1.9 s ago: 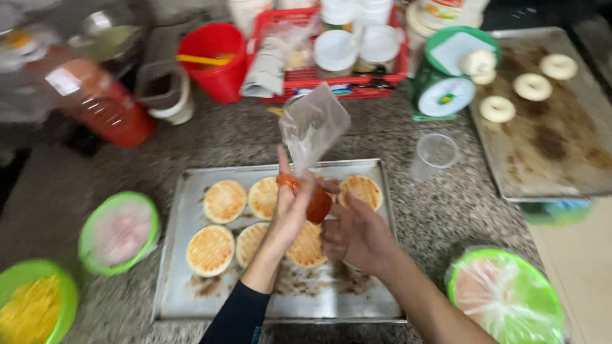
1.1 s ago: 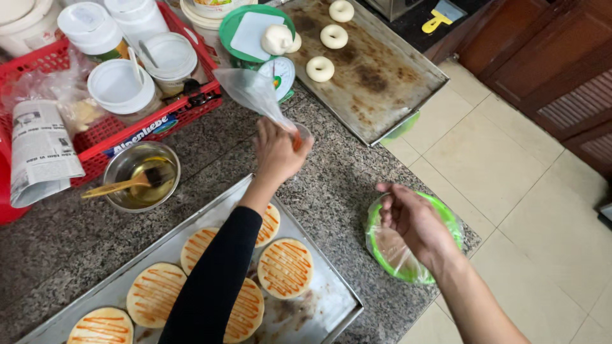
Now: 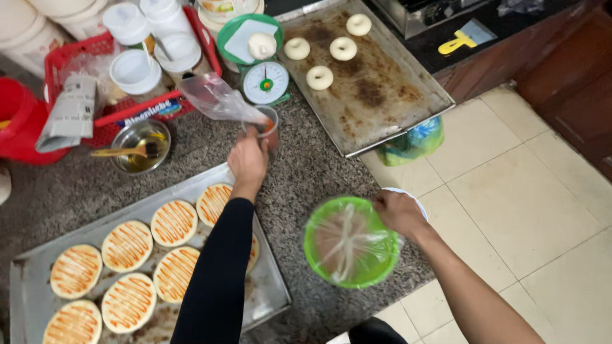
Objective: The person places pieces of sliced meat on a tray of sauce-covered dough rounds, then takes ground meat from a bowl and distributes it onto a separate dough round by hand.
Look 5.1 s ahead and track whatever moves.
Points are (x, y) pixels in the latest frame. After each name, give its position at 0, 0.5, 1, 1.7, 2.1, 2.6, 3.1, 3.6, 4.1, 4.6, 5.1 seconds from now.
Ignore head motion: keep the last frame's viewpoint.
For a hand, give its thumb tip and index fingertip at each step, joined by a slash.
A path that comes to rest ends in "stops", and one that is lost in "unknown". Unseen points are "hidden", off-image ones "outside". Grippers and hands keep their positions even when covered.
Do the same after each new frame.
green plastic basket of sausage slices: (351, 242) (353, 221) (361, 214) (357, 211) (357, 211) (357, 211) (357, 211) (357, 211) (350, 201) (356, 218) (356, 222)
clear plastic bag cover: (348, 242) (349, 219) (349, 211) (351, 200) (346, 202) (347, 198) (357, 221) (351, 206) (342, 194) (334, 187) (335, 198)
left hand: (266, 141)/(254, 130) (330, 224)/(334, 210) (321, 212)/(322, 209) (358, 239)/(363, 227) (347, 252)/(327, 236) (342, 223)/(333, 209) (347, 270)/(334, 263) (317, 232)/(308, 233) (317, 204)/(295, 197) (313, 199)/(311, 201) (311, 204)/(291, 193)
right hand: (375, 204)/(378, 203) (371, 189)/(373, 182) (382, 211)/(380, 201) (369, 216)/(354, 207) (359, 236)/(351, 209) (350, 220)/(343, 206) (394, 261)/(400, 249) (386, 210)/(397, 210) (354, 173)/(355, 155) (353, 168)/(356, 174) (350, 192)/(348, 183)

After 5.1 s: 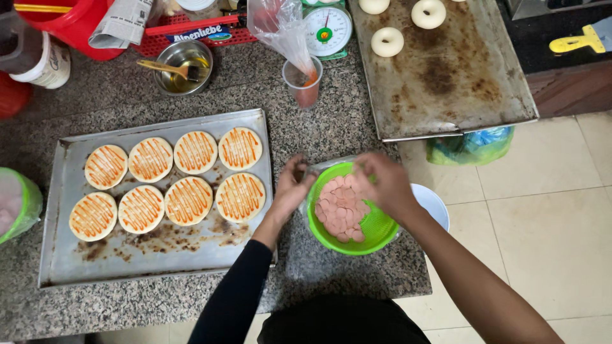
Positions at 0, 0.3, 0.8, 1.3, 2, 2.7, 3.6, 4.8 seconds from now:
clear plastic bag cover: (344, 177) (352, 205) stops
handful of pink sausage slices: hidden hidden (356, 201) (352, 202) (268, 185) (225, 172) (262, 148) (254, 151)
round pink sausage slice: hidden hidden hidden hidden hidden (214, 165) (221, 127) (219, 128)
left hand: (317, 174)/(302, 155) (315, 216)/(302, 189) (312, 213)/(304, 188) (296, 202)/(292, 183) (239, 186)/(243, 170) (204, 165)/(204, 162) (221, 126)/(217, 131) (204, 136)/(204, 136)
right hand: (358, 176)/(360, 166) (340, 241)/(340, 198) (352, 206)/(351, 198) (353, 190)/(344, 186) (267, 169)/(264, 168) (229, 165)/(227, 167) (261, 138)/(260, 140) (248, 142)/(253, 144)

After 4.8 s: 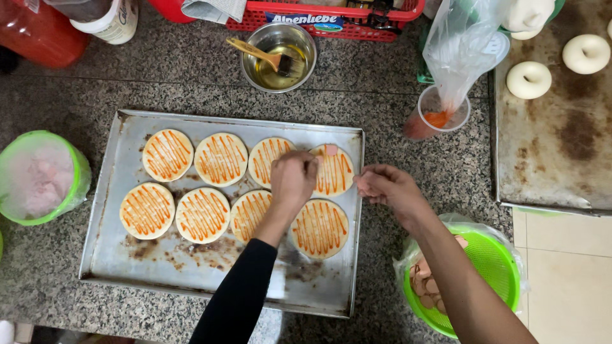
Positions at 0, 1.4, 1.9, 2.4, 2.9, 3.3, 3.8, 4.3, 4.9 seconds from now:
handful of pink sausage slices: (365, 184) (358, 193) (366, 193) (363, 197) (352, 198) (357, 199) (373, 199) (372, 194) (365, 193)
round pink sausage slice: (317, 161) hidden (331, 161) stops
round pink sausage slice: hidden hidden hidden hidden (345, 186) (318, 176) (330, 180) (329, 181) hidden
left hand: (317, 159)/(315, 158) (331, 177)/(329, 180) (327, 169)/(325, 171) (328, 170)/(320, 171) (329, 181)/(325, 179) (315, 179)/(311, 181) (328, 182)/(323, 185) (327, 180)/(321, 181) (363, 196)/(360, 184)
right hand: (365, 176)/(362, 173) (359, 179)/(350, 179) (371, 180)/(367, 176) (359, 186)/(354, 186) (357, 186)/(348, 185) (358, 196)/(351, 184) (367, 189)/(368, 185) (381, 171)/(370, 182) (383, 171)/(373, 181)

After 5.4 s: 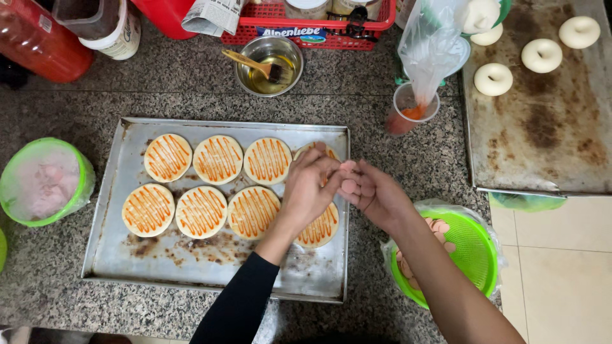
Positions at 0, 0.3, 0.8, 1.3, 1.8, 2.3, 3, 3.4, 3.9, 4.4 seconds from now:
handful of pink sausage slices: (352, 183) (357, 184) (356, 184) (347, 185) (355, 187) (358, 188) (344, 186) (342, 176) (349, 167) (347, 166)
round pink sausage slice: hidden hidden hidden (339, 171) (306, 172) (318, 183) stops
round pink sausage slice: hidden hidden hidden hidden hidden hidden (335, 176) (300, 157) (307, 142) (305, 139)
left hand: (340, 174)/(339, 167) (335, 167)/(335, 161) (336, 178)/(340, 163) (334, 170)/(331, 171) (305, 170)/(302, 172) (316, 182)/(312, 186) (324, 175)/(326, 167) (301, 157)/(299, 159) (303, 140)/(299, 144) (300, 136)/(293, 143)
right hand: (363, 162)/(346, 166) (373, 159)/(347, 165) (372, 160)/(341, 168) (346, 174)/(340, 169) (359, 169)/(351, 175) (356, 175)/(351, 178) (342, 175)/(336, 174) (342, 164)/(336, 165) (348, 154)/(343, 155) (346, 154)/(343, 155)

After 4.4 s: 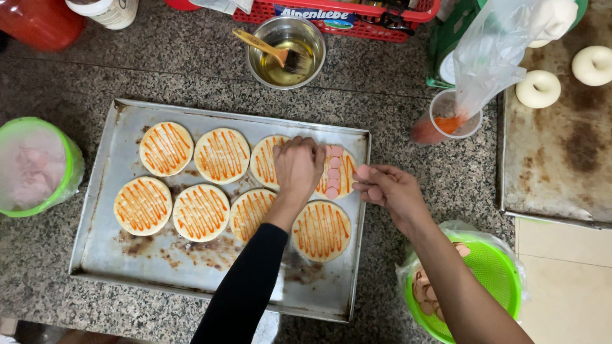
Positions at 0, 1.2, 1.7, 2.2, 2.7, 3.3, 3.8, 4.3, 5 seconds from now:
handful of pink sausage slices: (370, 183) (365, 189) (356, 191) (353, 198) (355, 198) (356, 192) (351, 190) (346, 192) (355, 188)
round pink sausage slice: (363, 172) (317, 157) stops
round pink sausage slice: hidden (359, 179) (348, 178) (303, 169) (310, 167) hidden hidden hidden (311, 168)
round pink sausage slice: hidden hidden hidden hidden hidden hidden (346, 185) (340, 192) (309, 181)
left hand: (322, 147)/(314, 153) (314, 157)/(308, 160) (335, 169)/(336, 175) (302, 168)/(297, 170) (311, 168)/(303, 173) (315, 162)/(304, 174) (344, 189)/(339, 192) (333, 197)/(332, 192) (312, 180)/(307, 184)
right hand: (372, 171)/(366, 170) (367, 175)/(359, 176) (356, 180)/(347, 176) (354, 187)/(345, 178) (358, 188)/(349, 179) (357, 187)/(351, 169) (354, 184)/(349, 166) (349, 183)/(341, 187) (360, 181)/(354, 186)

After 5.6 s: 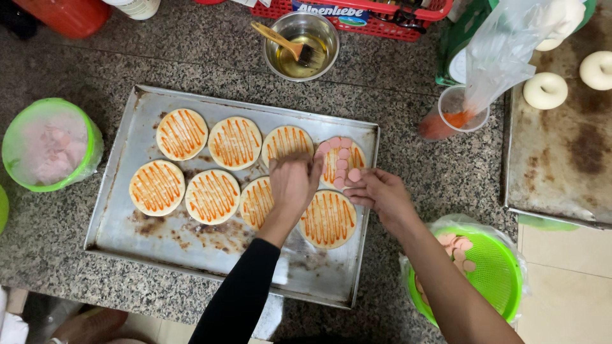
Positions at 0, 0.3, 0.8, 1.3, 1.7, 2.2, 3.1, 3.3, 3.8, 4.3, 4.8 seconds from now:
handful of pink sausage slices: (357, 178) (348, 186) (377, 187) (376, 189) (369, 182) (372, 180) (374, 184) (381, 181) (375, 176) (365, 176) (361, 178)
round pink sausage slice: (355, 175) (339, 174) (329, 180) (328, 180) hidden hidden (331, 178) (331, 178) hidden hidden hidden
left hand: (320, 159)/(312, 168) (339, 176)/(333, 180) (326, 182)/(325, 180) (327, 178)/(320, 177) (330, 172)/(326, 172) (362, 201)/(366, 191) (329, 153)/(323, 161) (328, 146)/(326, 146) (331, 149)/(327, 145) (333, 151)/(326, 150) (356, 175)/(362, 161)
right hand: (363, 172)/(354, 175) (350, 177)/(340, 177) (380, 183)/(370, 171) (384, 172)/(370, 179) (389, 163)/(359, 166) (397, 161)/(363, 160) (370, 170)/(364, 174) (387, 169)/(374, 165) (377, 167)/(373, 159) (369, 170)/(357, 164) (363, 174)/(356, 166)

